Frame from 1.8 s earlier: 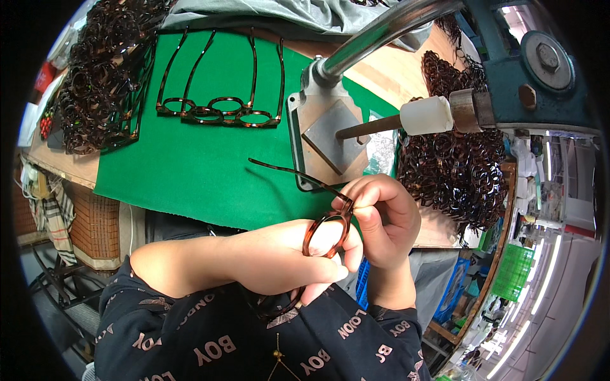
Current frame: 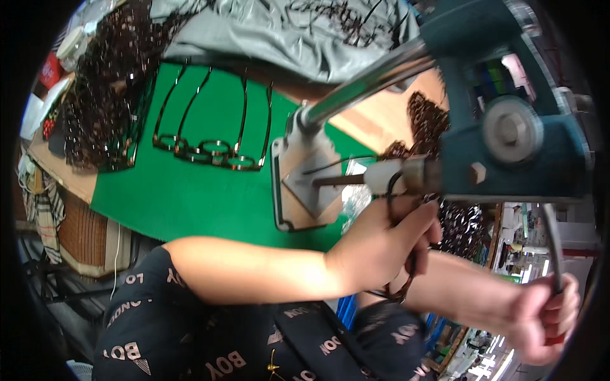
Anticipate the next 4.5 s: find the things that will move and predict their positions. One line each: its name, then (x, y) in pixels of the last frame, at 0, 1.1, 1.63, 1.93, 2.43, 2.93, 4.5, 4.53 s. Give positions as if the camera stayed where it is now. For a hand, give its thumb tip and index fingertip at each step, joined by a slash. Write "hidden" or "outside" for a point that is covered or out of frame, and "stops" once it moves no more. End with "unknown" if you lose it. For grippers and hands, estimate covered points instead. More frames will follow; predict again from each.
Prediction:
tortoiseshell eyeglass frame: (405, 233) hidden hidden (193, 148) stops
tortoiseshell eyeglass frame: hidden hidden (310, 15) (327, 48) (307, 73) hidden (326, 192) (325, 192)
left hand: (429, 212)/(431, 245) (264, 115)/(247, 94) (300, 14)/(305, 2) (344, 20)/(332, 25) (302, 32)/(305, 26) unknown
right hand: (561, 334)/(559, 330) (332, 245)/(345, 230) (334, 241)/(342, 233) (332, 243)/(337, 234) (348, 239)/(354, 230) (341, 233)/(345, 234) (318, 264)/(324, 263) (317, 263)/(324, 262)

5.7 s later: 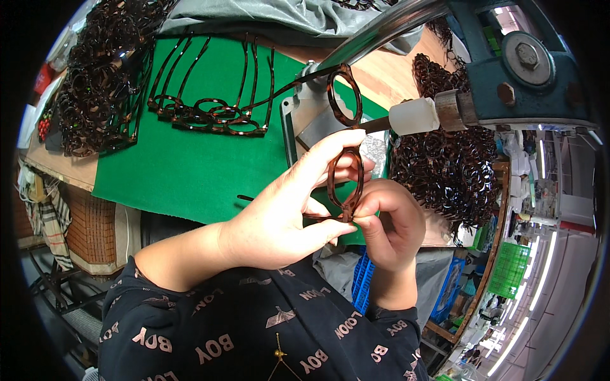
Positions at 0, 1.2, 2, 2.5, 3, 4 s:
tortoiseshell eyeglass frame: (349, 135) (394, 57) (337, 108) (276, 219) (294, 242) (315, 258)
left hand: (343, 231)/(356, 128) (421, 149)/(407, 53) (350, 187)/(331, 78) (351, 263)/(336, 252) (338, 267)/(344, 241) (343, 278)/(335, 282)

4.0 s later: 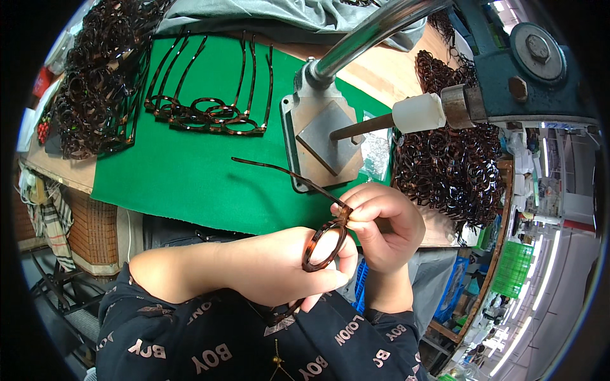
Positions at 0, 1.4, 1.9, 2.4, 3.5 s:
tortoiseshell eyeglass frame: (315, 262) (409, 170) (430, 176) (426, 170) hidden
left hand: (344, 283)/(336, 286) (452, 159)/(434, 202) (468, 152)/(457, 195) (463, 144)/(448, 193) (367, 10)/outside
right hand: (349, 220)/(356, 215) (436, 203)/(437, 197) unknown

